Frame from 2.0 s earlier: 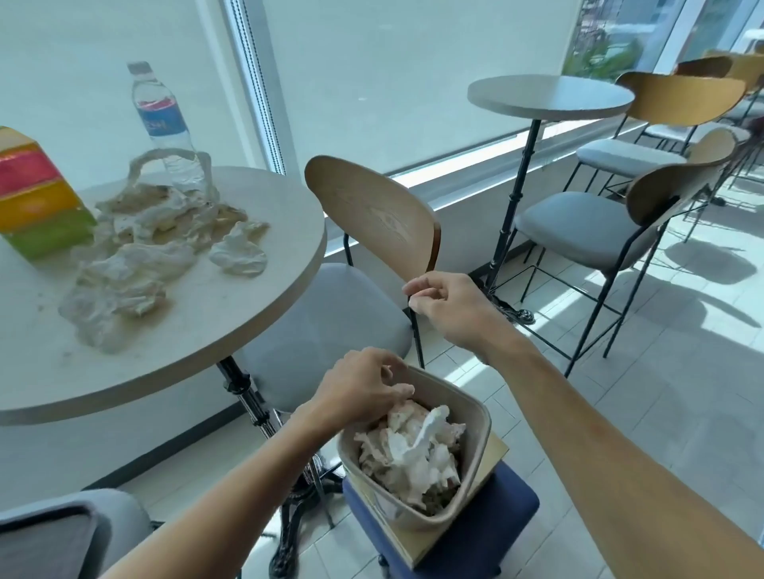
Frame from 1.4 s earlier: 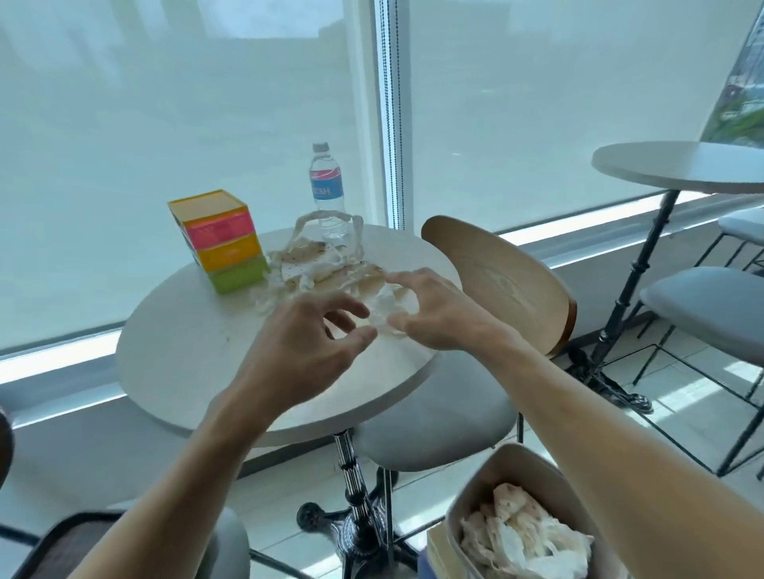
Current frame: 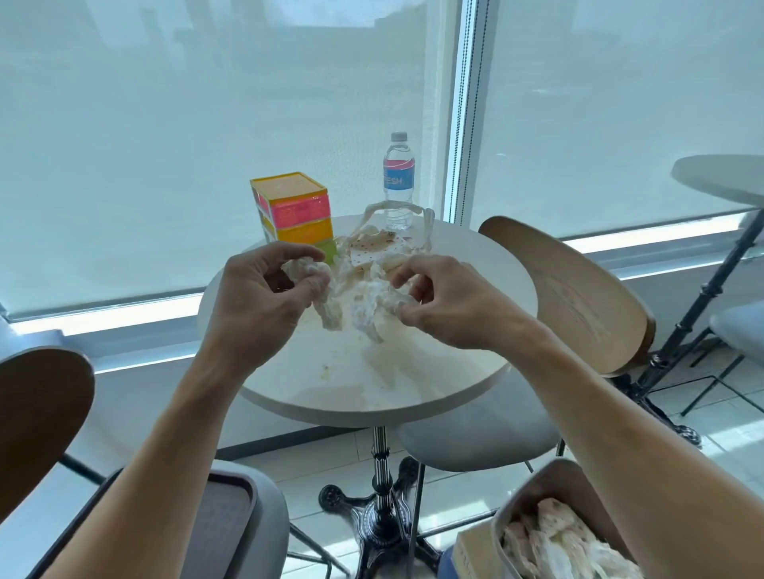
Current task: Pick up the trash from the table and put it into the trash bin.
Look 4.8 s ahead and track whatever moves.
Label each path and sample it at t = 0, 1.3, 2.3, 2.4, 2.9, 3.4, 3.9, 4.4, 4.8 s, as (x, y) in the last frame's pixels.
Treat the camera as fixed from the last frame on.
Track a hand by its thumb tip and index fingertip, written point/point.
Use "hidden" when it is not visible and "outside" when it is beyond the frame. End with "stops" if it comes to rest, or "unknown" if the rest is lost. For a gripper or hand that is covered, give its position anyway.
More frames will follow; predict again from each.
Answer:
crumpled white tissue: (377, 304) (544, 345) outside outside hidden hidden hidden hidden hidden
crumpled stained tissue: (316, 286) (490, 348) (591, 471) (598, 499) hidden hidden hidden hidden hidden
long white tissue: (405, 297) (405, 297) (405, 297) (405, 297) (405, 297) (405, 297) (395, 283) (433, 249) (523, 327)
small white tissue wad: hidden hidden (373, 295) (373, 295) (373, 295) (373, 295) (368, 286) (383, 262) (423, 269)
left hand: (330, 272)/(329, 258) (508, 337)/(522, 320) (626, 475)/(627, 448) (638, 506)/(638, 470) (577, 399)/(579, 376) (370, 298)/(373, 283) (374, 299)/(391, 266) (379, 276)/(383, 270) (426, 285)/(427, 277)
right hand: (394, 305)/(387, 285) (540, 341)/(532, 329) (634, 464)/(619, 446) (640, 447)/(626, 432) (577, 354)/(565, 346) (399, 302)/(403, 284) (393, 282)/(397, 289) (468, 215)/(468, 217) (539, 276)/(535, 278)

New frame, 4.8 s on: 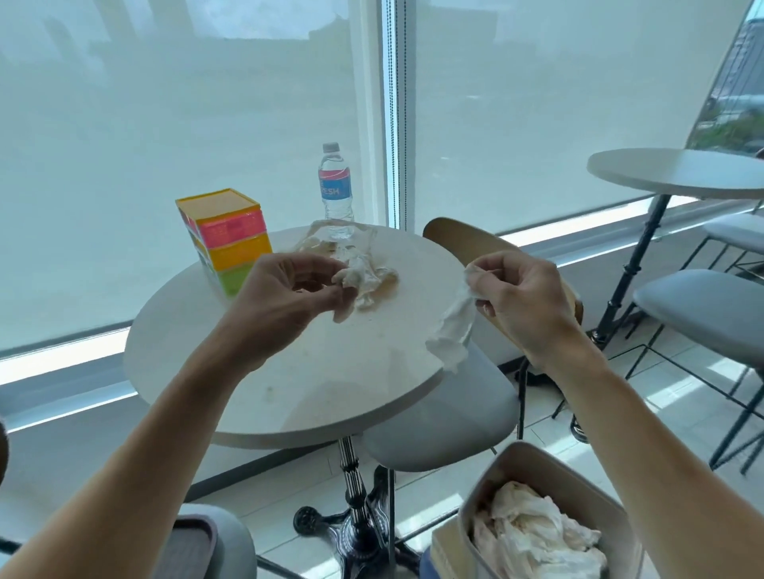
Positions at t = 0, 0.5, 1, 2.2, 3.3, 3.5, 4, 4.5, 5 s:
long white tissue: (455, 325) (571, 467) outside hidden hidden hidden hidden hidden hidden
small white tissue wad: (355, 278) (523, 394) (585, 516) hidden hidden hidden hidden hidden hidden
brown-stained tissue: (384, 284) (384, 284) (384, 284) (369, 282) (443, 301) (500, 347) (544, 481) hidden hidden
small tissue scrap: (289, 303) (289, 303) (289, 303) hidden (337, 284) (418, 330) (540, 452) (560, 497) hidden
left hand: (360, 294)/(360, 286) (533, 422)/(521, 399) (595, 543)/(590, 540) (321, 303)/(320, 293) (345, 274)/(351, 272) (425, 321)/(433, 317) (540, 449)/(546, 438) (532, 498)/(550, 478) (429, 344)/(444, 343)
right hand: (468, 274)/(465, 276) (565, 415)/(561, 421) (616, 482)/(594, 468) (362, 292)/(368, 258) (439, 308)/(439, 304) (499, 351)/(502, 354) (563, 482)/(551, 466) (572, 435)/(561, 423) (492, 285)/(482, 279)

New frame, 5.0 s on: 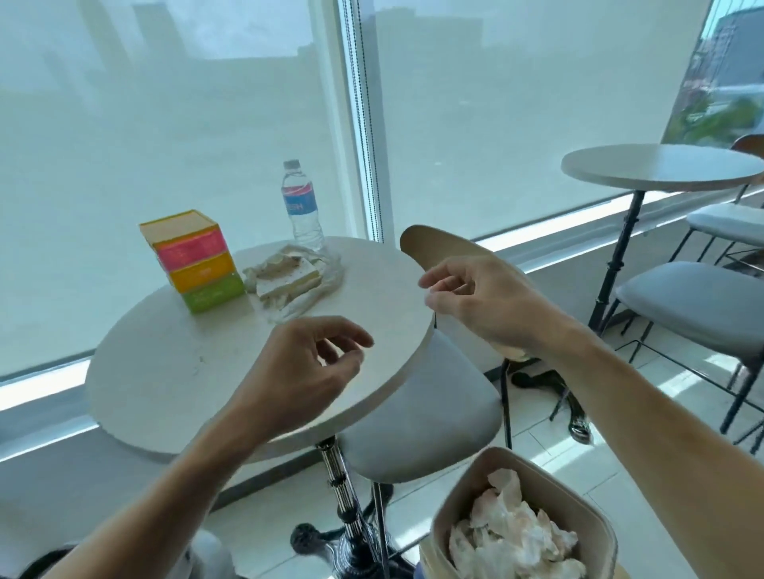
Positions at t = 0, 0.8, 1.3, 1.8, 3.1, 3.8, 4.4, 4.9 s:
triangular sandwich piece: (289, 285) (289, 285) (287, 262) (266, 227) (500, 397) (496, 512) (471, 496) (471, 496)
white tissue strip: (328, 267) (328, 267) (315, 263) (341, 228) (531, 497) (553, 496) stops
left hand: (362, 352)/(375, 350) (283, 277)/(284, 255) (278, 268)/(280, 273) (250, 234)/(255, 237) (470, 382)/(482, 389) (496, 456)/(499, 443) (345, 290)/(348, 288) (282, 279)/(279, 262)
right hand: (424, 291)/(416, 284) (301, 290)/(323, 257) (322, 257)/(317, 258) (358, 204)/(359, 205) (548, 487)/(539, 486) (529, 404)/(522, 405) (375, 274)/(367, 278) (306, 273)/(318, 258)

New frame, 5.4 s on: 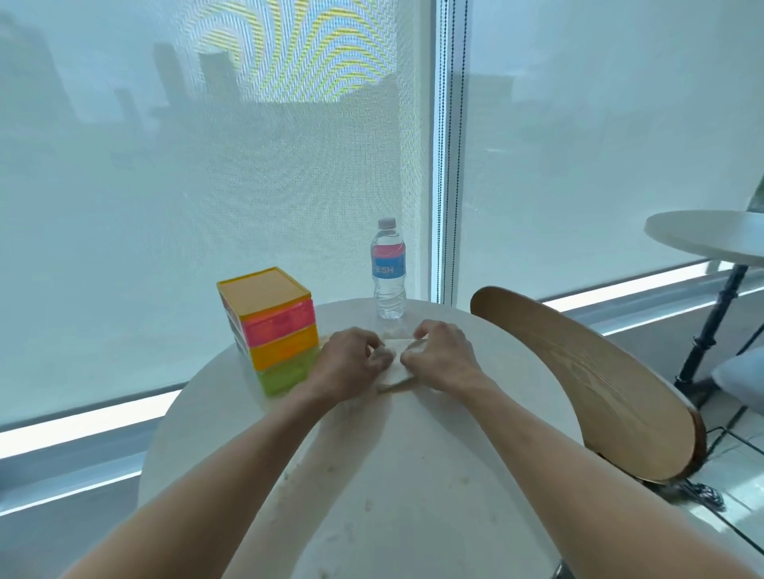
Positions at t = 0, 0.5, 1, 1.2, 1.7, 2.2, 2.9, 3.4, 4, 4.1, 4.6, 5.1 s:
folded white napkin: (399, 367) (434, 361) (540, 423) (598, 477) outside stops
torn stringy tissue: (377, 353) (401, 351) (529, 426) (634, 461) outside outside hidden hidden hidden hidden hidden hidden
small tissue ball: (359, 342) (359, 342) (359, 342) (359, 342) (359, 342) (359, 342) (359, 342) (360, 322) (361, 286) (340, 290) (304, 318) (388, 351)
small tissue ball: (336, 351) (336, 351) (336, 351) (336, 351) (336, 351) (336, 351) (336, 351) (336, 351) (336, 351) (336, 351) (332, 345) (460, 361)
left hand: (391, 347)/(386, 347) (405, 304)/(404, 316) (527, 342)/(522, 366) (634, 374)/(625, 401) outside outside (522, 421)/(520, 420) (350, 346)/(356, 335) (375, 281)/(363, 275) (352, 286)/(343, 279) (315, 315)/(309, 311) (401, 353)/(391, 329)
right hand: (406, 353)/(415, 334) (458, 353)/(461, 331) (599, 440)/(596, 403) (691, 517)/(677, 469) outside outside (601, 467)/(582, 444) (441, 388)/(433, 377) (381, 369)/(376, 350) (358, 363)/(355, 337) (334, 346)/(327, 339) (454, 355)/(448, 348)

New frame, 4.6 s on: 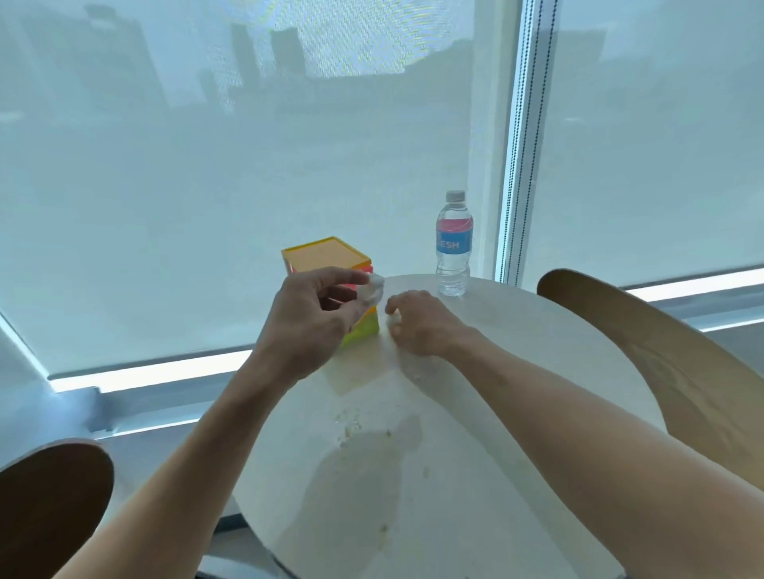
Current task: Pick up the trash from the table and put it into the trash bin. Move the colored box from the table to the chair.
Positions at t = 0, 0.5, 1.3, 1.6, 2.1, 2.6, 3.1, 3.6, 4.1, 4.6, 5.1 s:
small tissue ball: (371, 289) (458, 328) outside outside hidden hidden hidden hidden hidden hidden hidden
small tissue ball: (393, 319) (533, 343) outside hidden hidden hidden hidden hidden hidden hidden hidden
colored drawer box: (332, 284) (332, 284) (332, 284) (332, 284) (332, 284) (332, 284) (332, 284) (332, 284) (325, 297) (245, 316) (21, 448)
left hand: (382, 286)/(376, 282) (470, 330)/(460, 304) outside outside outside (396, 488)/(404, 485) (304, 341)/(308, 326) (303, 247)/(292, 264) (293, 258)/(301, 268) (197, 272)/(221, 287) outside
right hand: (395, 320)/(387, 313) (527, 337)/(520, 329) outside outside outside (465, 431)/(456, 415) (374, 290)/(376, 302) (334, 231)/(334, 260) (327, 260)/(321, 273) (250, 271)/(246, 285) (26, 385)/(41, 387)

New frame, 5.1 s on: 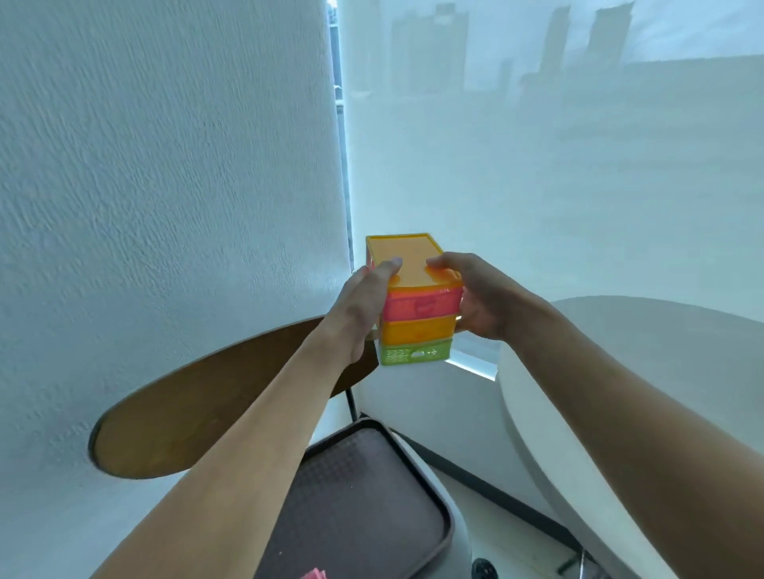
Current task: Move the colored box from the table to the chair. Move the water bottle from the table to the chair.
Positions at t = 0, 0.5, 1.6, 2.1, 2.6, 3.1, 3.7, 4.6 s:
colored drawer box: (413, 300) (281, 385) (226, 526) (219, 523) (217, 520) (207, 533) hidden hidden
left hand: (396, 255)/(399, 267) (265, 352)/(273, 352) (218, 526)/(212, 504) (209, 524)/(206, 504) (202, 520)/(191, 510) (204, 489)/(207, 486) (431, 325)/(435, 324) outside
right hand: (425, 265)/(420, 271) (291, 352)/(291, 353) (235, 513)/(243, 494) (229, 513)/(237, 493) (229, 507)/(242, 486) (277, 434)/(276, 422) (496, 303)/(485, 296) outside

